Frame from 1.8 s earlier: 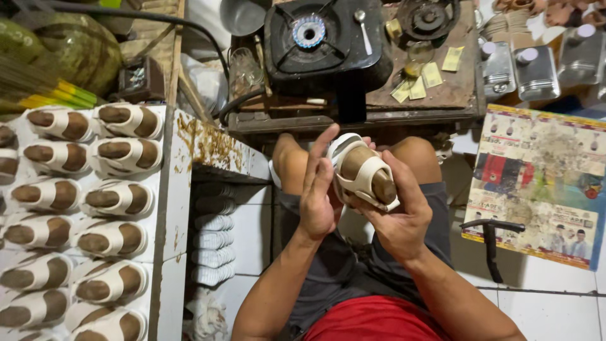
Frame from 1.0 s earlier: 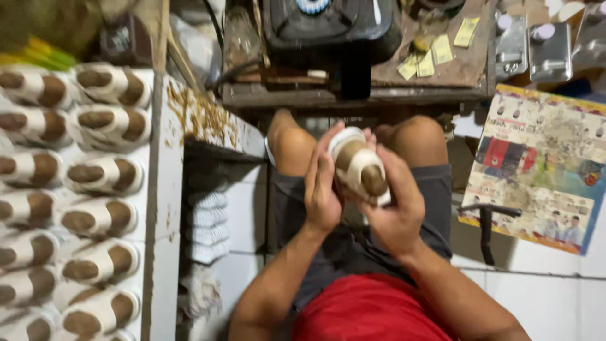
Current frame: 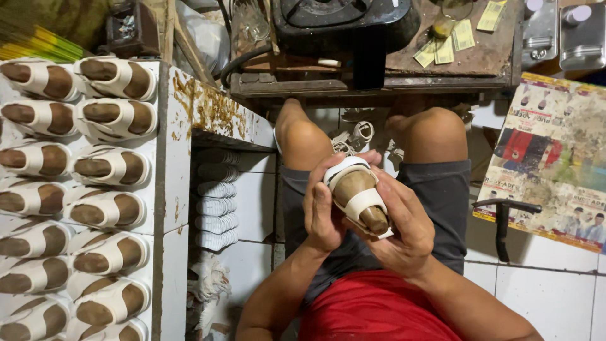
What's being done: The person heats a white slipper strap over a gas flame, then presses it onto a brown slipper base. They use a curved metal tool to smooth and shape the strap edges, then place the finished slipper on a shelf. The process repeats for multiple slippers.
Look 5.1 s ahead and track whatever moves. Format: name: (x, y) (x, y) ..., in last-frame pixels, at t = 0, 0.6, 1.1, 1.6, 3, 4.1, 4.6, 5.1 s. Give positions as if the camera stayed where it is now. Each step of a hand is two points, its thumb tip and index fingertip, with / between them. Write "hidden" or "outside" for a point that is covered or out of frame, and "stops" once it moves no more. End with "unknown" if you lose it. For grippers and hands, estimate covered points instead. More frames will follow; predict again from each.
white sandal on a brown shoe last: (358, 196) (358, 198) (357, 200) (364, 200) (418, 257) (389, 279) (390, 284) (360, 225)
left hand: (320, 188)/(343, 156) (318, 189)/(342, 159) (317, 193)/(340, 165) (323, 193)/(345, 167) (382, 276)/(402, 224) (361, 260)/(378, 258) (387, 292)/(388, 262) (351, 212)/(356, 193)
right hand: (344, 221)/(380, 182) (344, 224)/(380, 184) (343, 226)/(376, 186) (348, 224)/(382, 181) (443, 250)/(441, 223) (391, 286)/(402, 254) (393, 289)/(415, 247) (406, 246)/(410, 200)

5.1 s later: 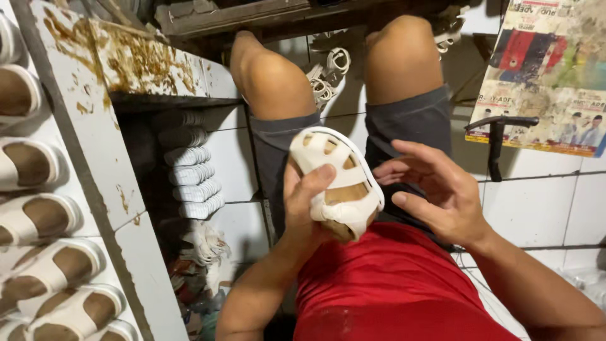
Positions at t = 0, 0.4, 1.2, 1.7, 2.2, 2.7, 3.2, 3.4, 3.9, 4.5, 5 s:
white sandal on a brown shoe last: (337, 182) (335, 160) (342, 168) (345, 66) (342, 56) (346, 69) (345, 134) (336, 150) (351, 161) (383, 149) (356, 165)
left hand: (324, 169)/(328, 143) (323, 141)/(324, 118) (347, 162)/(337, 123) (361, 90)/(339, 8) (360, 72)/(348, 17) (359, 76)/(352, 40) (311, 122)/(330, 82) (309, 138)/(323, 91) (346, 165)/(342, 100) (413, 199)/(381, 106) (348, 175)/(350, 106)
right hand: (394, 197)/(395, 141) (384, 182)/(383, 127) (387, 158)/(386, 88) (368, 112)/(401, 49) (374, 71)/(368, 45) (379, 84)/(391, 46) (360, 181)/(361, 125) (371, 180)/(369, 114) (384, 146)/(381, 113) (418, 143)/(407, 114) (392, 156)/(392, 128)

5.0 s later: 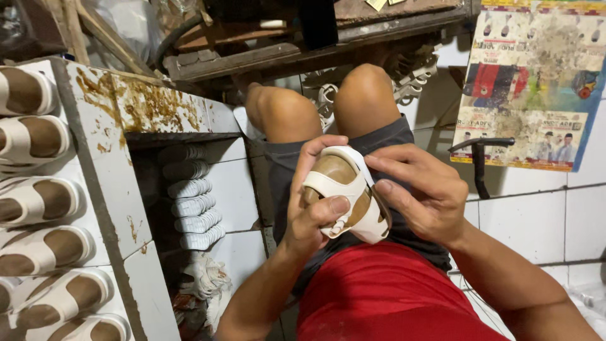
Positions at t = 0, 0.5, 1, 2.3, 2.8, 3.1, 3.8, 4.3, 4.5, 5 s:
white sandal on a brown shoe last: (347, 192) (353, 197) (352, 176) (334, 155) (334, 154) (334, 152) (334, 149) (364, 205) (350, 191) (349, 169)
dark cobbler's hammer with curved metal head: (478, 154) (478, 154) (478, 154) (412, 128) (419, 150) (428, 163) (432, 174) (457, 172) (437, 155) (425, 128)
left hand: (340, 202)/(339, 142) (355, 210)/(350, 156) (375, 193)/(350, 144) (330, 144)/(331, 118) (326, 141)/(333, 116) (323, 139)/(331, 116) (307, 129)/(318, 110) (349, 195)/(369, 182) (357, 206)/(354, 172) (362, 186)/(351, 157)
right hand: (378, 184)/(375, 159) (378, 182)/(373, 161) (386, 186)/(374, 158) (366, 136)/(353, 125) (373, 155)/(361, 141) (384, 168)/(371, 156) (406, 177)/(384, 171) (441, 159)/(405, 160) (411, 154)/(386, 156) (390, 151)/(372, 147)

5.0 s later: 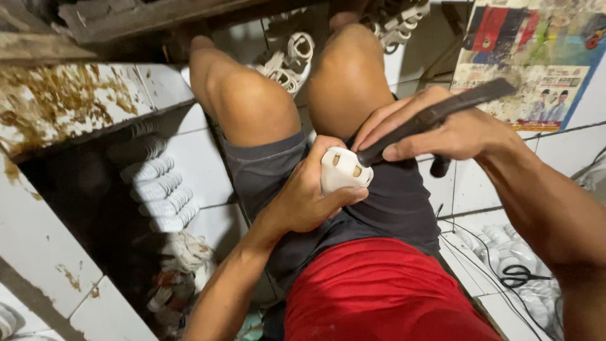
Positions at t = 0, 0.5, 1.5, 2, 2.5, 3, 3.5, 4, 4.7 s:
white sandal on a brown shoe last: (344, 174) (332, 179) (326, 164) (328, 165) (318, 161) (318, 162) (322, 166) (325, 165) (331, 166)
dark cobbler's hammer with curved metal head: (436, 117) (437, 126) (435, 178) (440, 189) (431, 182) (429, 164) (426, 150) (426, 138) (437, 124)
left hand: (361, 196)/(346, 159) (339, 169)/(338, 147) (318, 142)/(330, 129) (308, 140)/(334, 135) (314, 147)/(319, 128) (314, 144)/(321, 128) (315, 147)/(322, 130) (322, 148)/(322, 128) (346, 169)/(338, 142)
right hand: (396, 155)/(371, 146) (388, 160)/(367, 148) (382, 185)/(368, 167) (392, 191)/(380, 174) (378, 184)/(365, 162) (380, 176)/(366, 161) (381, 166)/(363, 151) (387, 151)/(365, 140) (398, 158)/(373, 142)

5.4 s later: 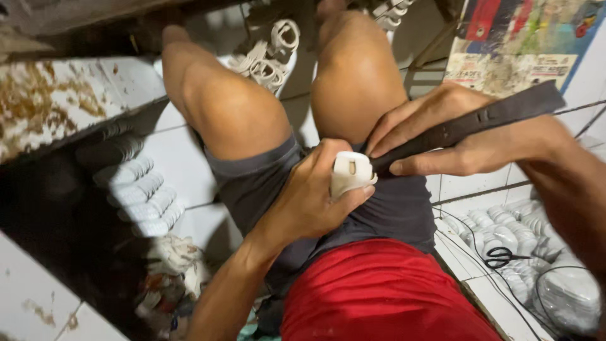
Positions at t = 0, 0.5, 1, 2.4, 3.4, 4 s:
white sandal on a brown shoe last: (351, 176) (334, 190) (287, 155) (323, 296) (326, 194) (317, 155)
dark cobbler's hammer with curved metal head: (469, 126) (533, 166) outside hidden outside (448, 172)
left hand: (368, 187)/(351, 155) (311, 191)/(277, 135) (276, 171)/(241, 101) (401, 325)/(157, 294) (328, 219)/(256, 124) (306, 154)/(294, 104)
right hand: (406, 168)/(378, 158) (466, 131)/(425, 119) (471, 223)/(419, 167) (463, 287)/(447, 255) (447, 210)/(422, 179) (391, 174)/(373, 156)

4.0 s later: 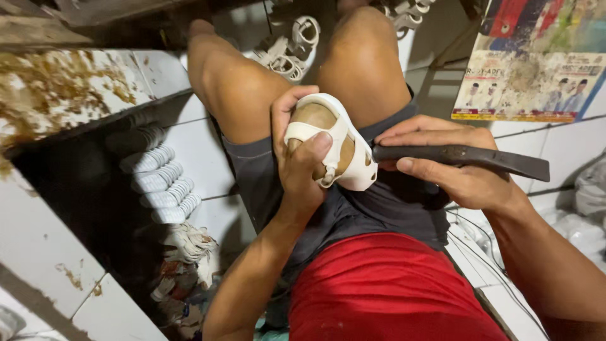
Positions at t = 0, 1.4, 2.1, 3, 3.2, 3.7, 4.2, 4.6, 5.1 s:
white sandal on a brown shoe last: (330, 142) (326, 150) (329, 147) (411, 141) (415, 140) (421, 196) (413, 218) (424, 213) (425, 106)
dark cobbler's hammer with curved metal head: (457, 156) (440, 151) (454, 105) (572, 127) stops
left hand: (320, 140)/(310, 93) (320, 142)/(319, 96) (349, 161)/(327, 103) (446, 194)/(410, 77) (451, 188)/(418, 84) (448, 244)/(445, 159) (440, 264)/(431, 184) (465, 279)/(446, 165) (433, 124)/(438, 57)
right hand: (403, 165)/(386, 147) (385, 162)/(368, 145) (386, 132)/(365, 122) (452, 107)/(490, 42) (408, 200)/(459, 138) (418, 250)/(428, 127) (418, 262)/(417, 160) (427, 257)/(420, 155) (442, 174)/(548, 81)

